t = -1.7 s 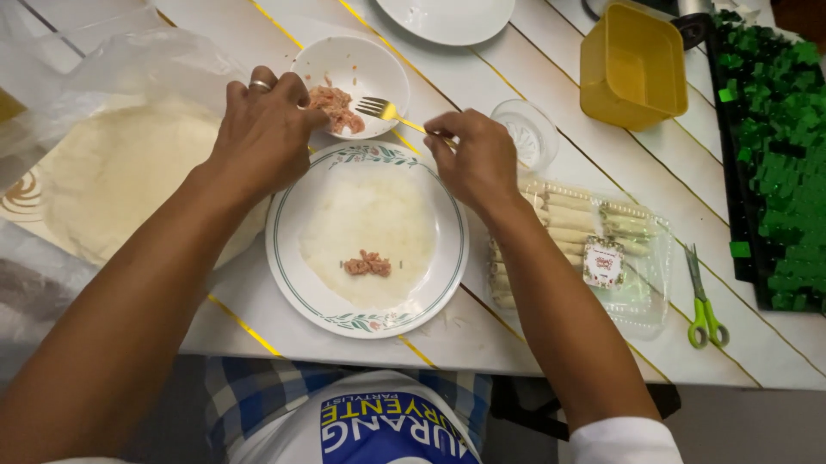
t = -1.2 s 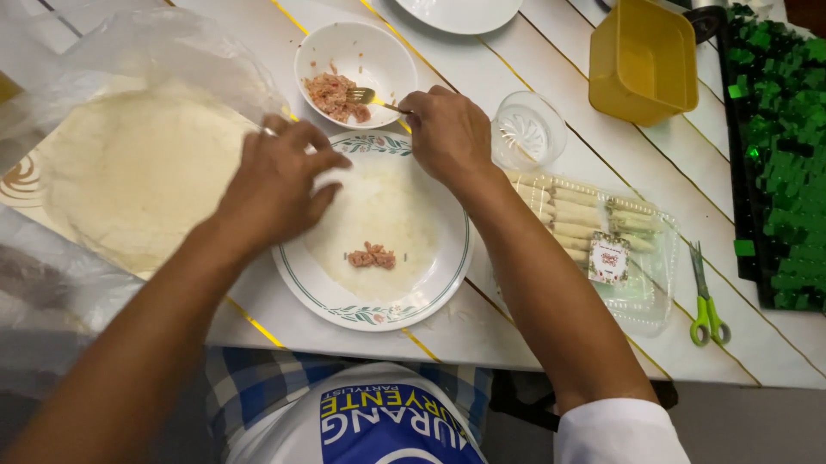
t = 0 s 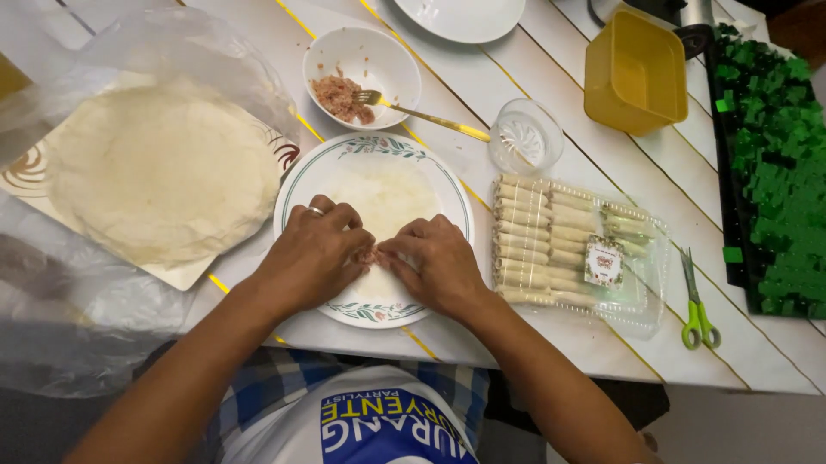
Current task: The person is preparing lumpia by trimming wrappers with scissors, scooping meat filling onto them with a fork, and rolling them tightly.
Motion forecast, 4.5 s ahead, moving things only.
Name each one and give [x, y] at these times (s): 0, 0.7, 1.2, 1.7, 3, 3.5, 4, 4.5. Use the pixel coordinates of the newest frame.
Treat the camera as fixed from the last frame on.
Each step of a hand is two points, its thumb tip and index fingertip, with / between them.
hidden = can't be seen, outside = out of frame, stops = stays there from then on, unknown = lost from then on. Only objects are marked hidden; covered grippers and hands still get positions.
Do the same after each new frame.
portion of meat filling: [372, 256] [384, 258] [387, 259] [394, 258] stops
left hand: [358, 264]/[363, 255] [368, 263]/[371, 254] [377, 262]/[376, 256] [382, 259]/[383, 258] [389, 259]/[389, 254] stops
right hand: [386, 259]/[381, 250] [400, 264]/[394, 252] [401, 262]/[395, 256] [412, 263]/[407, 250] [406, 261]/[404, 256] [407, 261]/[404, 255] [411, 263]/[409, 247] [409, 264]/[403, 251]

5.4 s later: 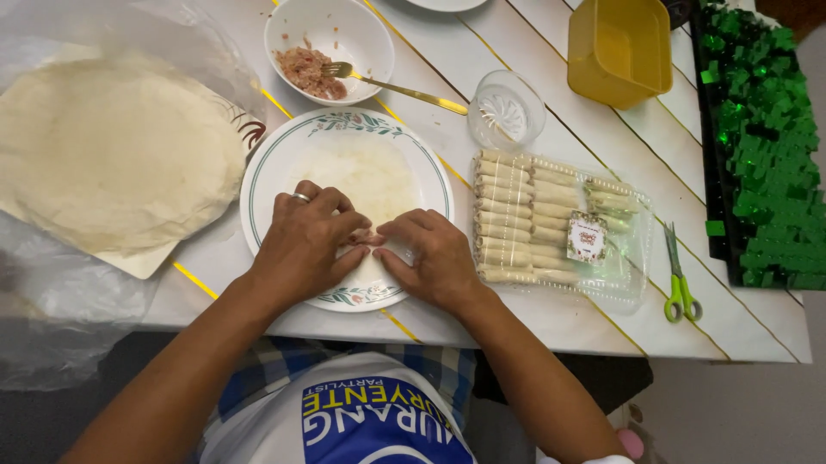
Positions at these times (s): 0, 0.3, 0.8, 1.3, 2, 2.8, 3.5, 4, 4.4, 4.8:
portion of meat filling: [370, 240] [371, 239] [351, 238] [350, 239] [356, 237] stops
left hand: [360, 244]/[362, 231] [359, 241]/[362, 237] [325, 251]/[330, 227] [305, 254]/[310, 230] [292, 260]/[284, 234] [296, 250]/[292, 222] [322, 226]/[318, 235] [324, 148]/[324, 117] [401, 103]/[391, 76] [383, 76]/[384, 79]
right hand: [381, 246]/[377, 234] [378, 242]/[376, 236] [374, 243]/[374, 234] [368, 229]/[363, 217] [366, 249]/[358, 223] [386, 259]/[383, 229] [380, 267]/[379, 240] [411, 257]/[411, 229] [441, 237]/[445, 212] [428, 239]/[427, 218]

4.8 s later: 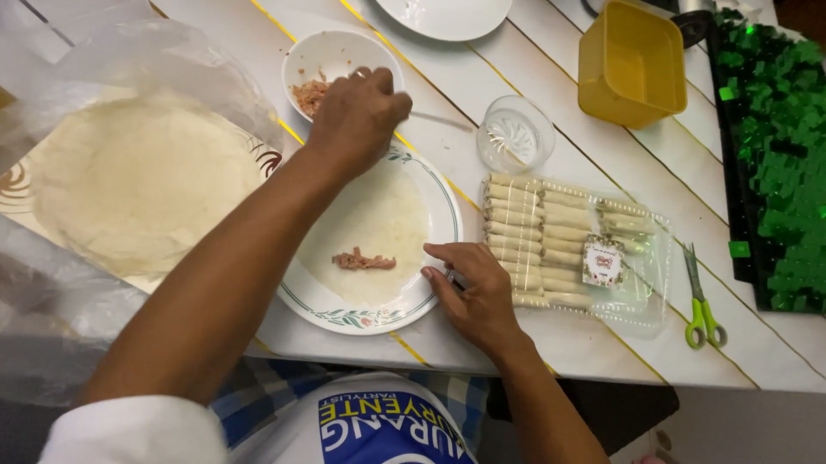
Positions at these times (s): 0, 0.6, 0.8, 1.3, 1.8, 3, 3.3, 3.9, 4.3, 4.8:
gold fork: [408, 113] [192, 297] [238, 344] [252, 338] [267, 322] [268, 325] [277, 314] [291, 311] stops
left hand: [388, 107]/[388, 111] [252, 252]/[262, 251] [269, 323]/[283, 314] [278, 315]/[293, 313] [288, 303]/[302, 302] [232, 401]/[258, 340] [260, 351]/[265, 317] [276, 340]/[290, 322] stops
right hand: [430, 269]/[428, 248] [387, 255]/[380, 241] [368, 263]/[361, 248] [355, 273]/[350, 249] [356, 266]/[345, 253] [353, 268]/[348, 251] [354, 267]/[345, 250] [353, 268]/[344, 249] [355, 270]/[352, 245] [354, 269]/[347, 252]

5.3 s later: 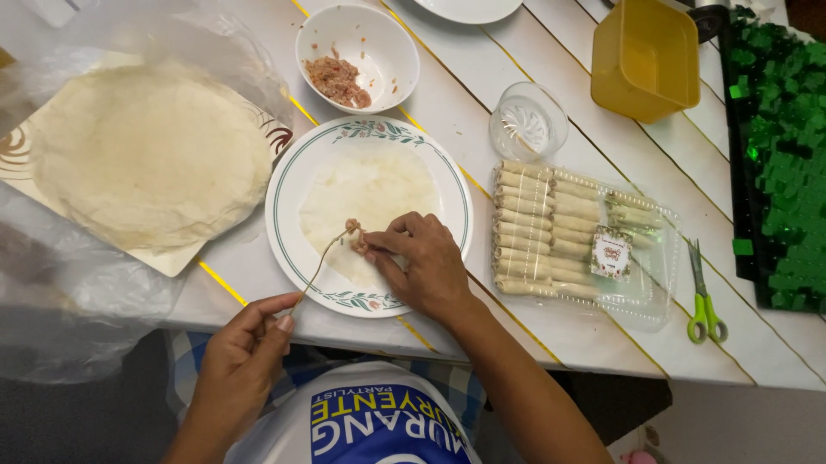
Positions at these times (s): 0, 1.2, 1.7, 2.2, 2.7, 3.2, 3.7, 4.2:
gold fork: [306, 289] [293, 193] [281, 136] [278, 137] [265, 138] [293, 142] [304, 145] [296, 149]
left hand: [290, 320]/[303, 298] [274, 220]/[289, 194] [273, 146]/[273, 127] [273, 149]/[274, 133] [256, 155]/[260, 136] [281, 185]/[281, 158] [292, 186]/[286, 163] [314, 229]/[313, 198]
right hand: [368, 252]/[365, 240] [377, 162]/[370, 126] [358, 95]/[344, 72] [329, 76]/[325, 70] [349, 74]/[334, 67] [367, 96]/[350, 78] [363, 260]/[358, 237] [356, 252]/[359, 234]

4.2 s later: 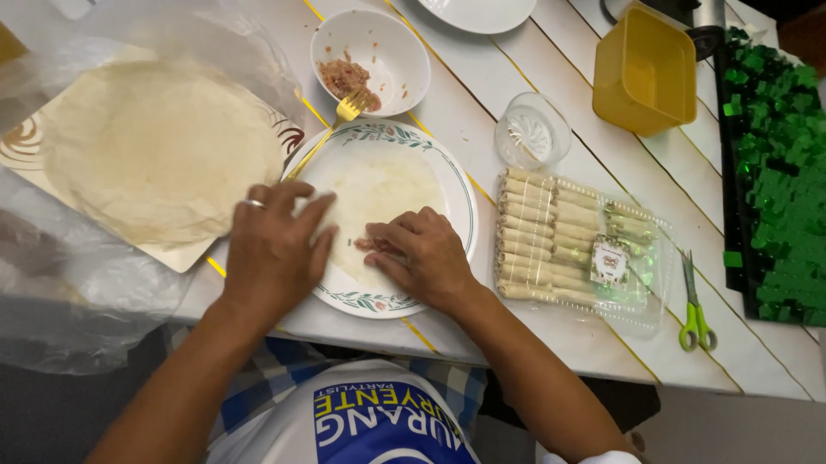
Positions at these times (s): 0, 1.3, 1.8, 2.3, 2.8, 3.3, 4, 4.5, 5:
portion of meat filling: [370, 245] [378, 244] [363, 243] [367, 243] [381, 244] stops
left hand: [328, 228]/[329, 197] [356, 249]/[359, 234] [350, 252]/[355, 231] [349, 242]/[353, 238] [362, 246]/[366, 242] [368, 246]/[371, 242] [378, 246]/[379, 243] [375, 249]/[381, 243] [361, 257]/[371, 233]
right hand: [368, 252]/[371, 234] [387, 254]/[383, 228] [372, 242]/[370, 235] [374, 246]/[373, 235] [398, 250]/[394, 241] [388, 247]/[384, 239] [399, 251]/[395, 240] [399, 249]/[397, 239] [418, 259]/[418, 223]

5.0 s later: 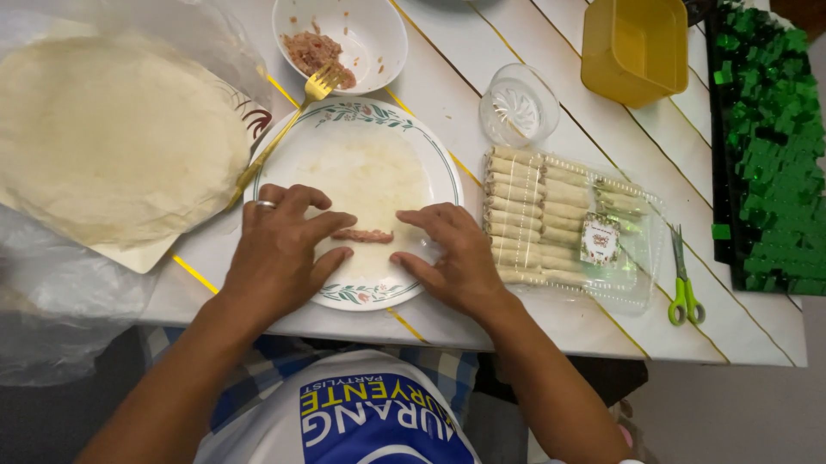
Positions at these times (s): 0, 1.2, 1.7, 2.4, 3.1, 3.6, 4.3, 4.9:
portion of meat filling: [364, 236] [340, 235] [338, 234] [357, 237] [368, 238] [365, 237] [359, 237] [357, 238]
left hand: [337, 250]/[347, 225] [325, 239]/[327, 230] [321, 245]/[326, 225] [329, 245]/[332, 226] [356, 233]/[358, 237] [336, 241]/[337, 231] [304, 262]/[317, 226] [314, 272]/[321, 242]
right hand: [398, 251]/[396, 212] [351, 238]/[347, 229] [348, 238]/[347, 226] [374, 240]/[371, 221] [379, 242]/[375, 235] [398, 246]/[391, 225] [387, 276]/[382, 247] [383, 267]/[372, 252]

